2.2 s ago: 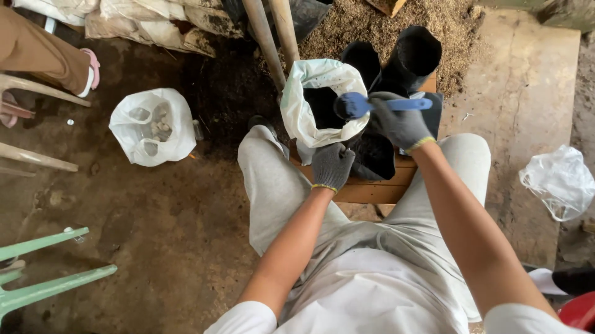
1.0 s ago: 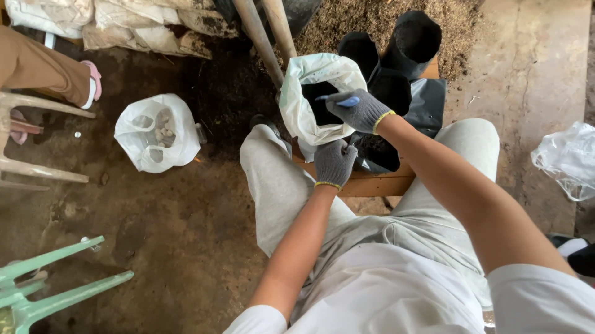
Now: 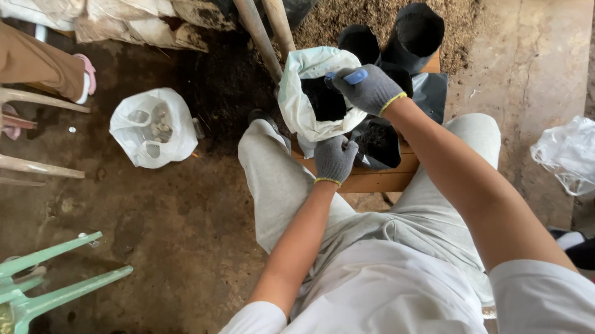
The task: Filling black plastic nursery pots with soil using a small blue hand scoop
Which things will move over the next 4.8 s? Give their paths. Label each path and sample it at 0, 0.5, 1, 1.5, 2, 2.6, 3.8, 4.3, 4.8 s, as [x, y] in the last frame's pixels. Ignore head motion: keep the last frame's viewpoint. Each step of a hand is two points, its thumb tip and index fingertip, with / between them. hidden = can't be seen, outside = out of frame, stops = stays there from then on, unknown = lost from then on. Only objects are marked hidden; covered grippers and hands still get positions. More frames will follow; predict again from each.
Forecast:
small blue plastic hand scoop: [343, 80] [339, 80] [342, 89] [346, 91] [355, 83] [406, 93] [424, 131] [404, 130] [397, 114]
right hand: [334, 82]/[336, 84] [326, 81]/[325, 77] [335, 94]/[327, 90] [333, 89]/[334, 100] [334, 81]/[342, 87] [401, 84]/[398, 88] [408, 128]/[407, 123] [392, 126]/[394, 132] [384, 113]/[387, 122]

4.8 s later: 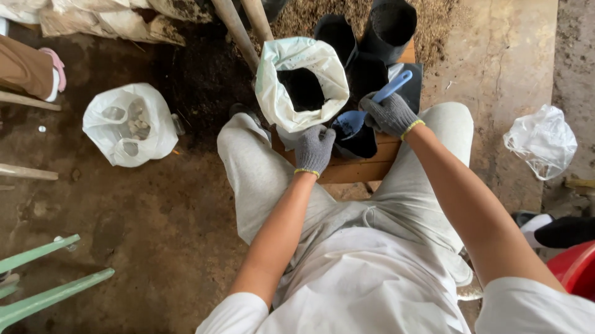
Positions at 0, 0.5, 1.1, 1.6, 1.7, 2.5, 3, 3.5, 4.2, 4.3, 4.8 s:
small blue plastic hand scoop: [371, 103] [377, 106] [391, 115] [387, 118] [386, 110] [374, 103] [395, 123] [380, 141] [371, 154] [370, 153] [363, 147]
right hand: [358, 102]/[361, 112] [364, 104]/[368, 109] [378, 110]/[380, 113] [379, 112]/[382, 114] [375, 108]/[377, 110] [359, 107]/[362, 109] [383, 122]/[383, 124] [364, 147]/[367, 143] [359, 154]/[360, 149] [359, 153]/[358, 146] [352, 145]/[350, 142]

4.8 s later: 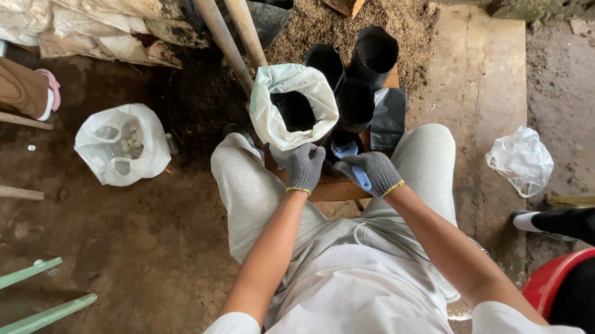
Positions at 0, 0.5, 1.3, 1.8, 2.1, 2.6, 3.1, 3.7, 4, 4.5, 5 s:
small blue plastic hand scoop: [352, 165] [359, 156] [295, 104] [293, 96] [291, 111] [316, 89] [298, 81] [315, 94] [331, 86] [367, 99] [368, 143]
right hand: [342, 163]/[339, 160] [346, 154]/[344, 150] [290, 110]/[284, 102] [287, 101]/[282, 92] [286, 118]/[281, 114] [306, 93]/[314, 100] [289, 81]/[300, 92] [303, 91]/[305, 102] [321, 77]/[322, 87] [367, 86]/[363, 96] [360, 140]/[355, 135]

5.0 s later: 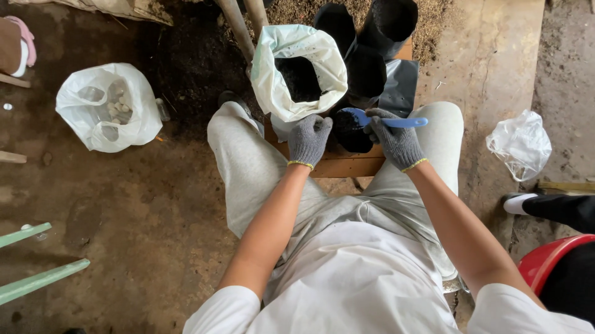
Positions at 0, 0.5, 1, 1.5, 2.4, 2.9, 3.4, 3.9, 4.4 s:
small blue plastic hand scoop: [379, 122] [399, 114] [383, 124] [379, 110] [396, 125] [393, 113] [384, 110] [376, 112] [389, 115]
right hand: [371, 117]/[366, 112] [381, 111]/[376, 109] [371, 118]/[370, 136] [367, 106]/[362, 107] [383, 124]/[379, 124] [379, 111]/[375, 110] [368, 109]/[366, 111] [362, 110]/[358, 112] [378, 114]/[375, 115]

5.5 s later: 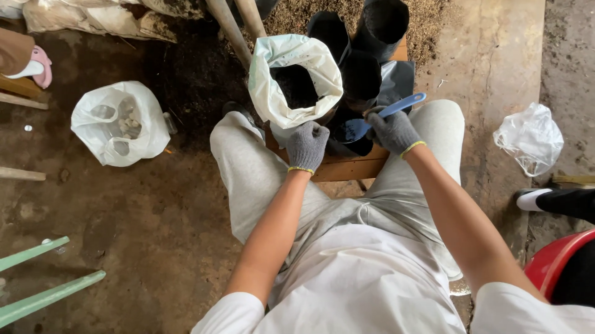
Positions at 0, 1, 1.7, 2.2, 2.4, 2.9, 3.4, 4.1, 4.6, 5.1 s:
small blue plastic hand scoop: [381, 115] [381, 77] [320, 87] [344, 68] [359, 68] [397, 105] [375, 130] [376, 124] [378, 123] [393, 126]
right hand: [365, 122]/[364, 120] [369, 74]/[370, 73] [304, 89]/[303, 88] [332, 65]/[330, 63] [345, 62]/[346, 57] [376, 104]/[377, 99] [366, 130]/[361, 121] [363, 120]/[359, 120] [360, 130]/[357, 126] [376, 133]/[374, 132]

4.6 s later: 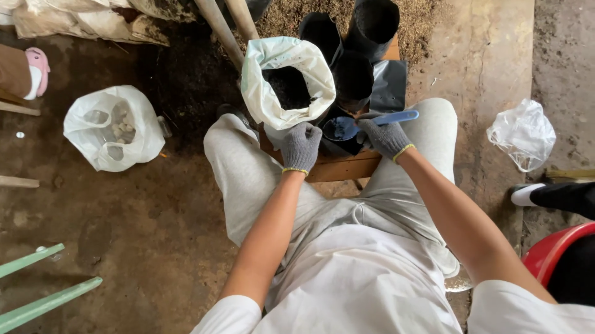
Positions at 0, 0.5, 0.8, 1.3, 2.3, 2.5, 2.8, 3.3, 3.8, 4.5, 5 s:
small blue plastic hand scoop: [371, 122] [386, 126] [383, 121] [370, 111] [315, 79] [296, 77] [295, 87] [295, 84] [314, 82] [322, 58] [327, 61]
right hand: [353, 130]/[350, 126] [369, 133]/[367, 132] [366, 128]/[362, 124] [355, 115]/[350, 113] [319, 88]/[314, 75] [297, 86]/[289, 76] [294, 95]/[289, 90] [292, 92]/[288, 85] [305, 73]/[307, 81] [329, 42]/[319, 51] [319, 46]/[326, 47]

